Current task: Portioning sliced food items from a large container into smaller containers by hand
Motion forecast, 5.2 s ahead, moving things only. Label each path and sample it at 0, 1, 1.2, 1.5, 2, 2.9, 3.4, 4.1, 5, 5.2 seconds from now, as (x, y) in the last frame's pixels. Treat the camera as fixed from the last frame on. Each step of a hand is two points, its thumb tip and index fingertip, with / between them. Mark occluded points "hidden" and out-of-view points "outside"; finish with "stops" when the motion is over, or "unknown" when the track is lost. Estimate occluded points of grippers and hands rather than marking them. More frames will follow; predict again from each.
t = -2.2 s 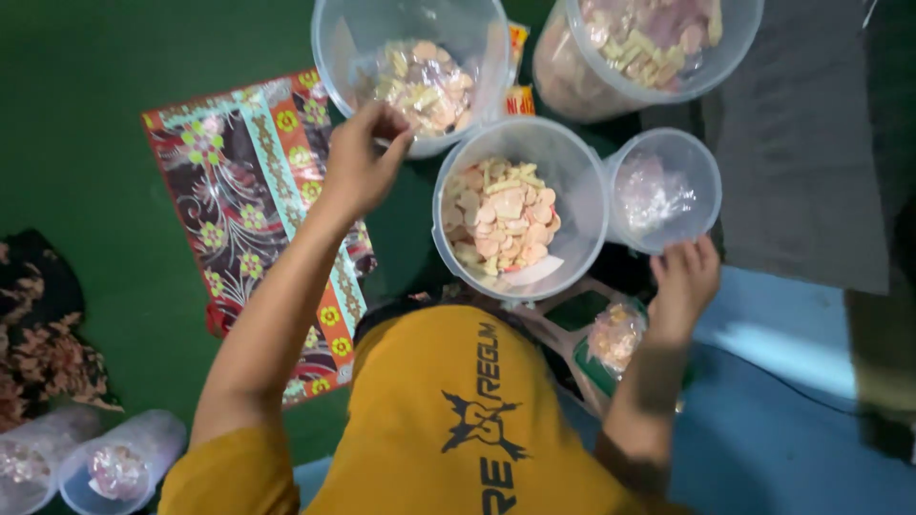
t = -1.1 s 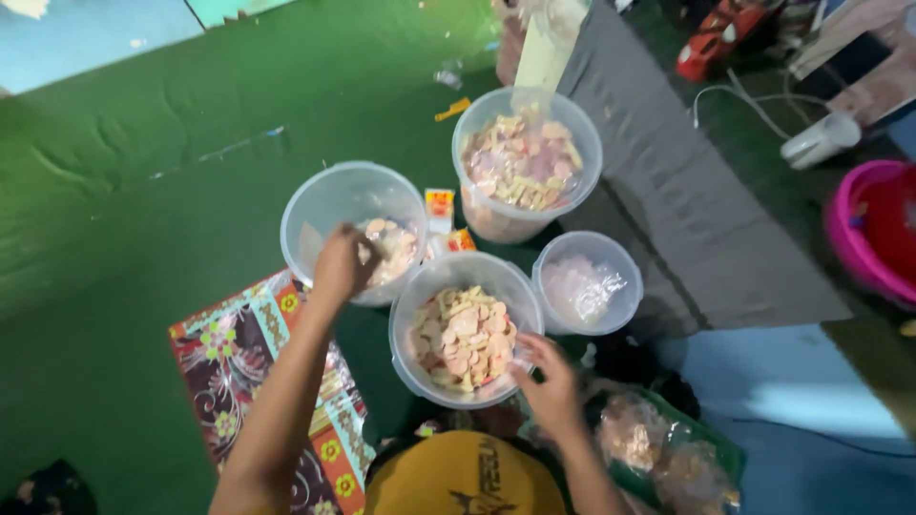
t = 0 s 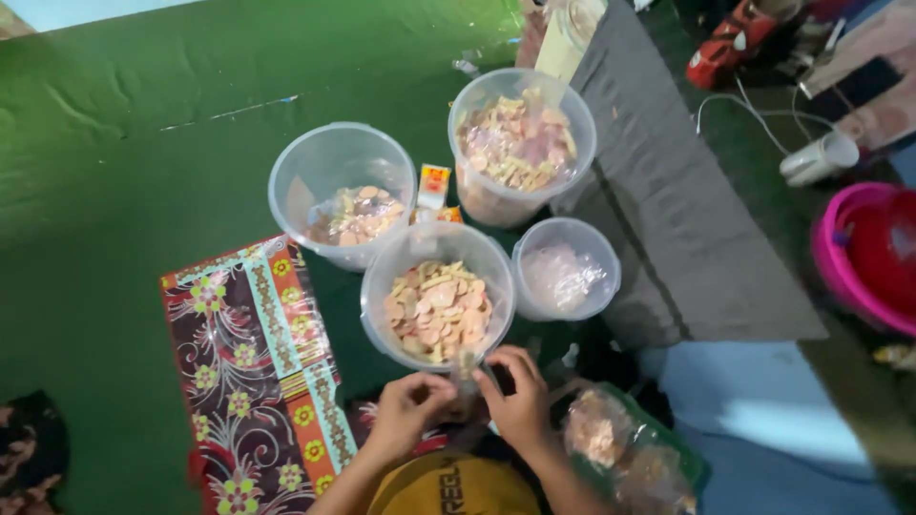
small clear zip bag of pale food strips: (465, 375) (453, 434) (474, 444) (485, 379) (518, 279) hidden hidden hidden hidden hidden
small clear zip bag of pale food strips: hidden hidden hidden hidden hidden (369, 212) (361, 185) (415, 320) (403, 327) (411, 343)
left hand: (455, 390)/(452, 394) (442, 467)/(437, 462) (442, 449)/(442, 437) (410, 429)/(402, 414) (367, 450)/(362, 452) (353, 219)/(367, 196) (360, 195)/(349, 192) (413, 325)/(414, 324) (389, 345)/(389, 338) (383, 347)/(384, 339)
right hand: (480, 369)/(488, 363) (476, 460)/(481, 470) (502, 427)/(486, 413) (518, 376)/(522, 373) (533, 287)/(535, 284) (571, 390)/(567, 389) (512, 313)/(519, 308) (412, 310)/(416, 297) (402, 340)/(416, 320) (427, 343)/(424, 339)

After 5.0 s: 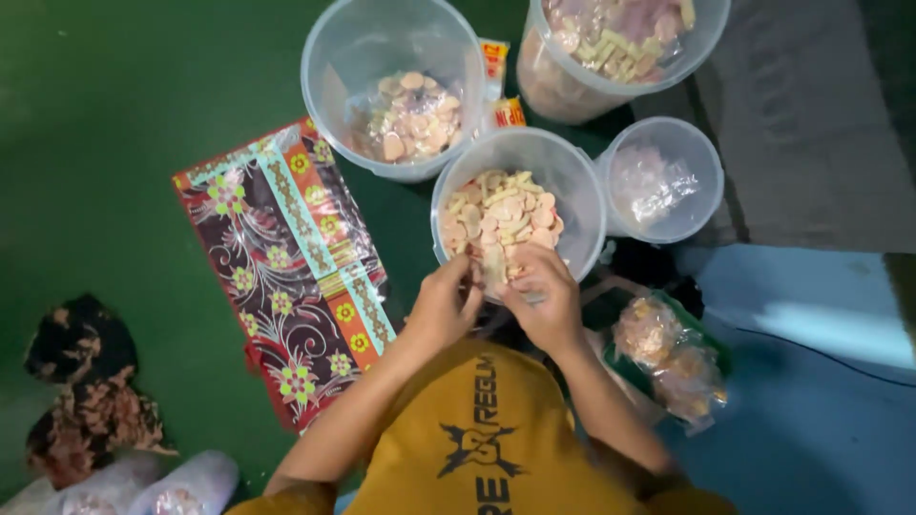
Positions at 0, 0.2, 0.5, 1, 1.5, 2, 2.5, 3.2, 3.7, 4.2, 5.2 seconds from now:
small clear zip bag of pale food strips: (494, 269) (498, 283) (577, 227) (650, 174) hidden hidden hidden hidden hidden hidden hidden
small clear zip bag of pink food slices: hidden hidden hidden hidden hidden hidden (398, 109) (505, 241) (442, 261) (452, 279) (663, 226)
left hand: (477, 287)/(478, 281) (470, 289)/(471, 281) (484, 291)/(480, 285) (478, 283)/(471, 275) (383, 117)/(409, 118) (387, 148)/(375, 115) (392, 94)/(400, 84) (486, 264)/(480, 259) (432, 285)/(427, 291) (436, 306)/(445, 272) (547, 242)/(545, 238)
right hand: (496, 286)/(512, 263) (515, 281)/(509, 275) (597, 233)/(597, 220) (679, 185)/(680, 175) (634, 280)/(634, 277) (600, 317)/(598, 310) (555, 260)/(566, 242) (527, 237)/(553, 204) (462, 262)/(465, 271) (437, 298)/(448, 289) (665, 230)/(666, 219)

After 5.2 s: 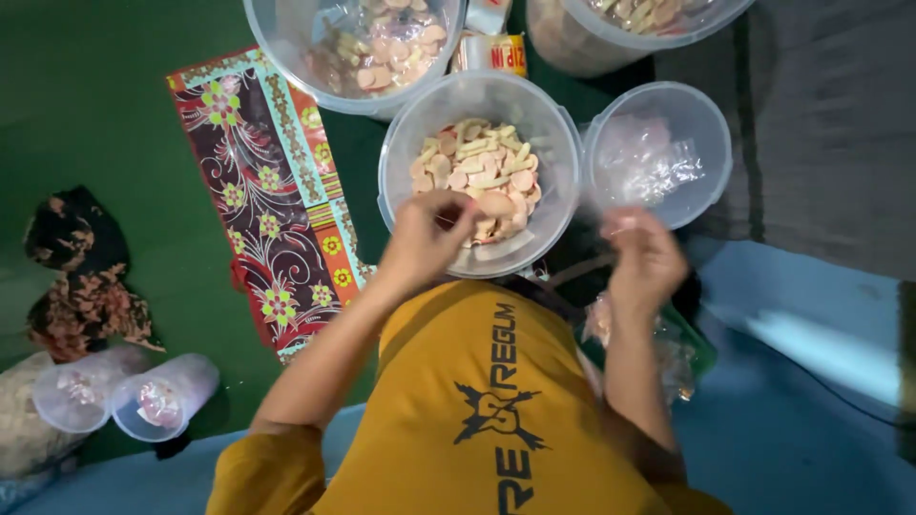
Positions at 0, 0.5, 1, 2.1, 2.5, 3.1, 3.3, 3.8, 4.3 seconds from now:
small clear zip bag of pink food slices: (618, 217) (622, 172) hidden hidden hidden hidden hidden hidden hidden
small clear zip bag of food slices: hidden hidden hidden (468, 201) (486, 183) (653, 178) hidden hidden hidden
left hand: (477, 216)/(478, 212) (344, 58)/(338, 28) (333, 50)/(330, 46) (451, 193)/(446, 193) (450, 186)/(462, 177) (366, 57)/(363, 31) (330, 88)/(331, 41) (326, 53)/(329, 44) (328, 33)/(326, 40)
right hand: (620, 223)/(624, 210) (593, 197)/(600, 168) (608, 198)/(618, 170) (491, 180)/(481, 171) (503, 204)/(529, 162) (637, 188)/(681, 171) (642, 223)/(691, 207) (603, 276)/(617, 266) (514, 234)/(525, 217)

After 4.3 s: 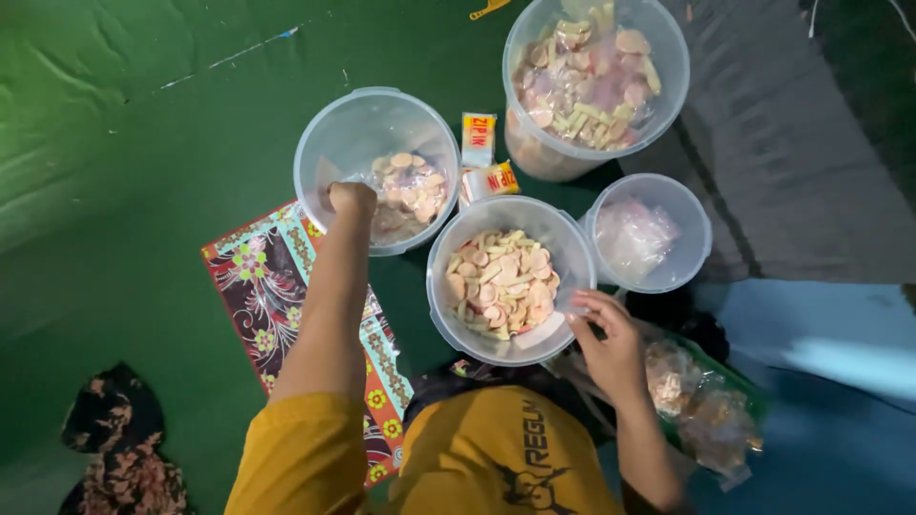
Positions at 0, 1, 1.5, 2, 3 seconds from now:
small clear zip bag of pink food slices: hidden (416, 232) (493, 331) (545, 348) (498, 286)
left hand: (366, 191)/(362, 196) (404, 247)/(407, 233) (473, 341)/(469, 336) (549, 353)/(540, 348) (457, 306)/(451, 300)
right hand: (570, 315)/(575, 300) (499, 334)/(540, 276) (506, 327)/(512, 307) (543, 337)/(545, 339) (535, 286)/(535, 276)

